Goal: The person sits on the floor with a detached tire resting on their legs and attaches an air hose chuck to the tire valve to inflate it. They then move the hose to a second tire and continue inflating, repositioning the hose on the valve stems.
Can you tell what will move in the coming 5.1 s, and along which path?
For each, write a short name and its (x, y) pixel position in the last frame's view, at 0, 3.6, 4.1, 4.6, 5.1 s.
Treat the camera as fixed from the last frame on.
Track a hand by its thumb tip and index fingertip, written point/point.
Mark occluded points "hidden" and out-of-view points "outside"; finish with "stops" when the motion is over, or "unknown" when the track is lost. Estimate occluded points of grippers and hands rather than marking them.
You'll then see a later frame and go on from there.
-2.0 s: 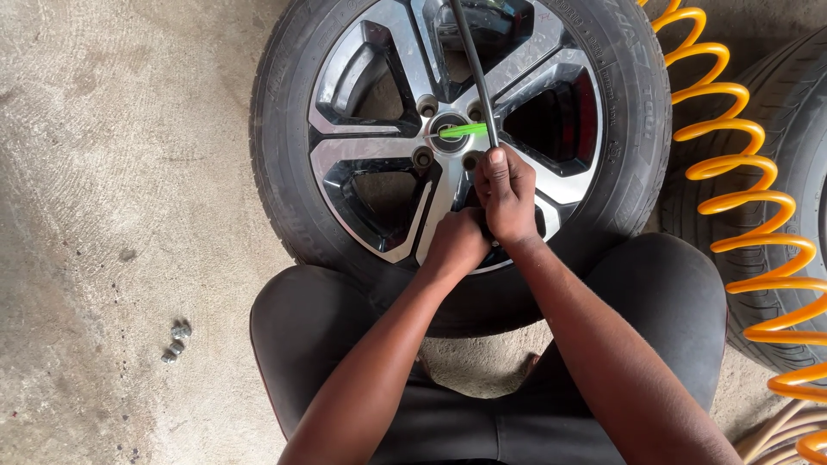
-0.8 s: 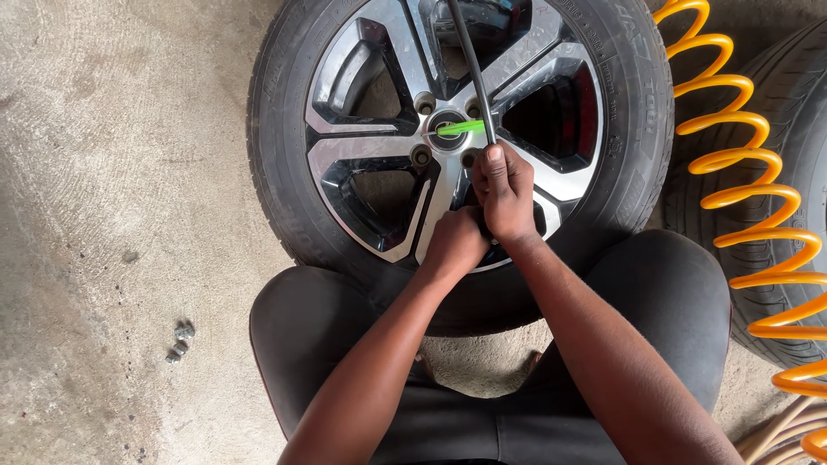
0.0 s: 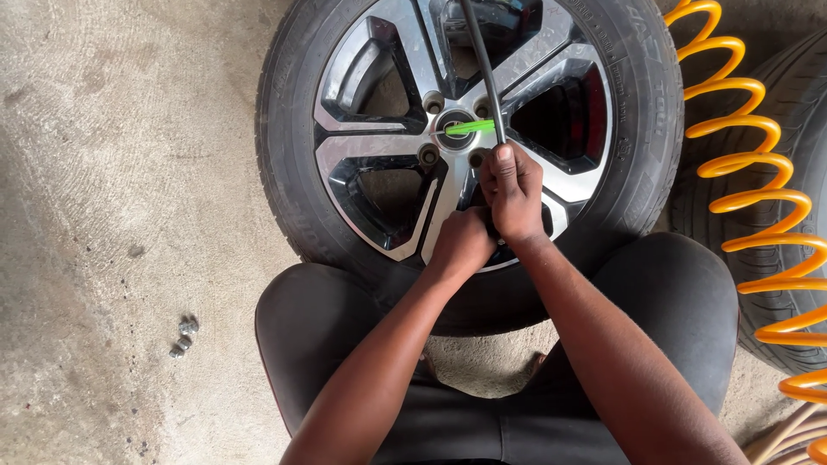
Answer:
black air hose with chuck: (488, 75) (381, 44) (384, 47) (385, 59) (379, 62)
left hand: (489, 230)/(491, 231) (463, 144)/(463, 142) (463, 142)/(463, 144) (456, 140)/(453, 139) (449, 139)/(447, 139)

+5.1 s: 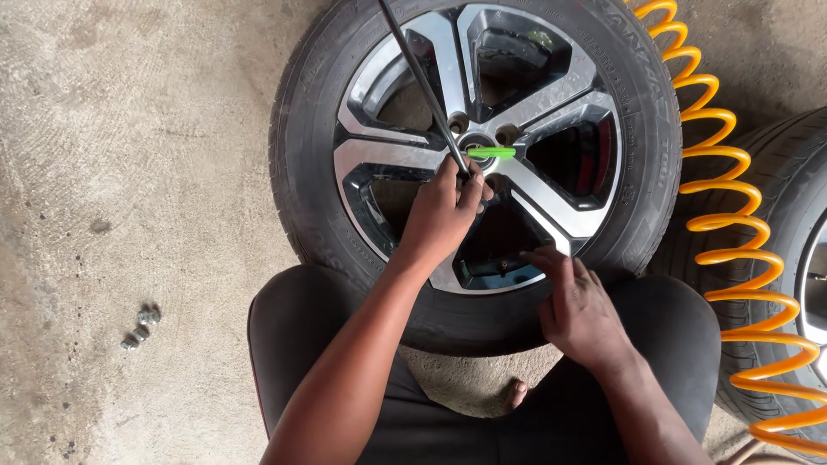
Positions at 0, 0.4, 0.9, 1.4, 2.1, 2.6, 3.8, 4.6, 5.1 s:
right hand: (551, 297)/(539, 244) (545, 306)/(525, 256) (539, 297)/(515, 250) (536, 303)/(517, 252) (545, 297)/(527, 247) (541, 291)/(521, 245) (545, 384)/(514, 387) unknown

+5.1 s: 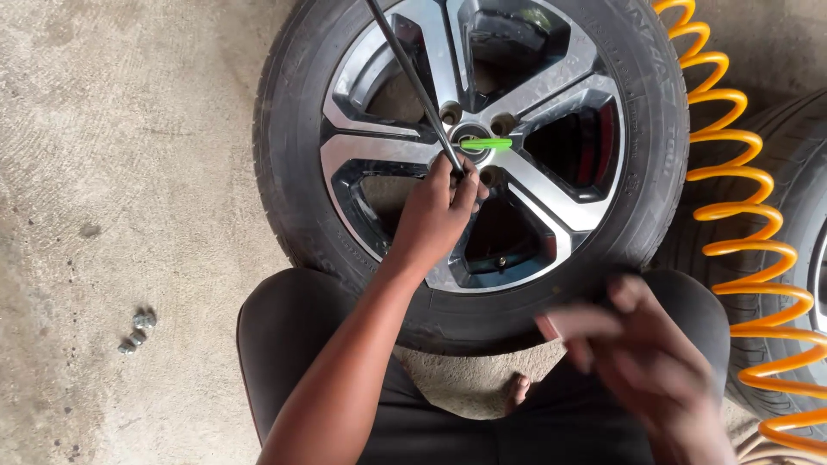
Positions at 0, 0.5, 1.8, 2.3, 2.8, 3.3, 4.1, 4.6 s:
black air hose with chuck: (419, 89) (412, 99) (404, 95) (444, 78) (481, 63) (709, 211) outside outside
green valve core tool: (486, 143) (486, 143) (486, 143) (480, 165) (546, 277) (629, 418) outside outside
left hand: (477, 174)/(474, 172) (466, 173)/(461, 167) (455, 167)/(454, 164) (396, 163)/(391, 128) (433, 176)/(433, 133) (576, 301)/(580, 268) (753, 356)/(771, 321) outside
right hand: (611, 362)/(610, 324) (533, 300)/(516, 254) (475, 421)/(446, 376) (491, 183)/(488, 161) (487, 195)/(488, 179) (597, 435)/(607, 417) outside outside

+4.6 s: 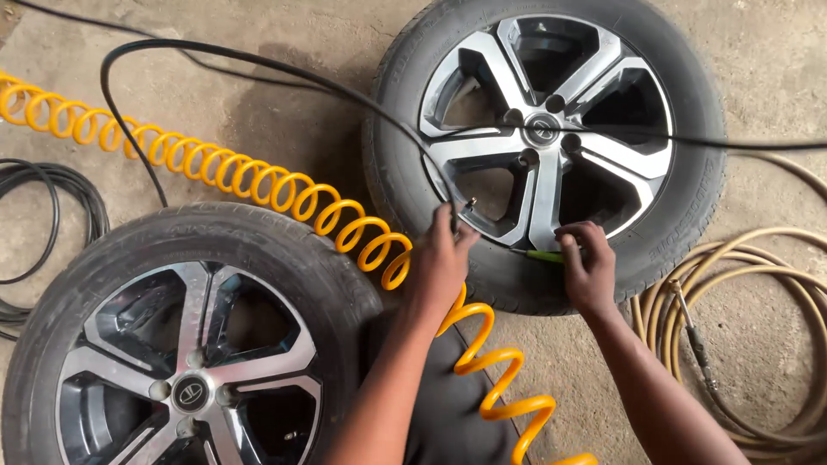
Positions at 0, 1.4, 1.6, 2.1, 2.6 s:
black air hose with chuck: (401, 127) (456, 100) (419, 84) (420, 83) (434, 81)
green valve core tool: (544, 256) (559, 248) (559, 248) (559, 248) hidden
left hand: (474, 234)/(458, 209) (483, 196)/(490, 166) (495, 197)/(492, 173) (492, 205)/(490, 182) (402, 302)/(396, 280)
right hand: (561, 237)/(559, 235) (545, 211)/(542, 200) (485, 150)/(490, 131) (479, 141)/(477, 157) (488, 138)/(485, 157)

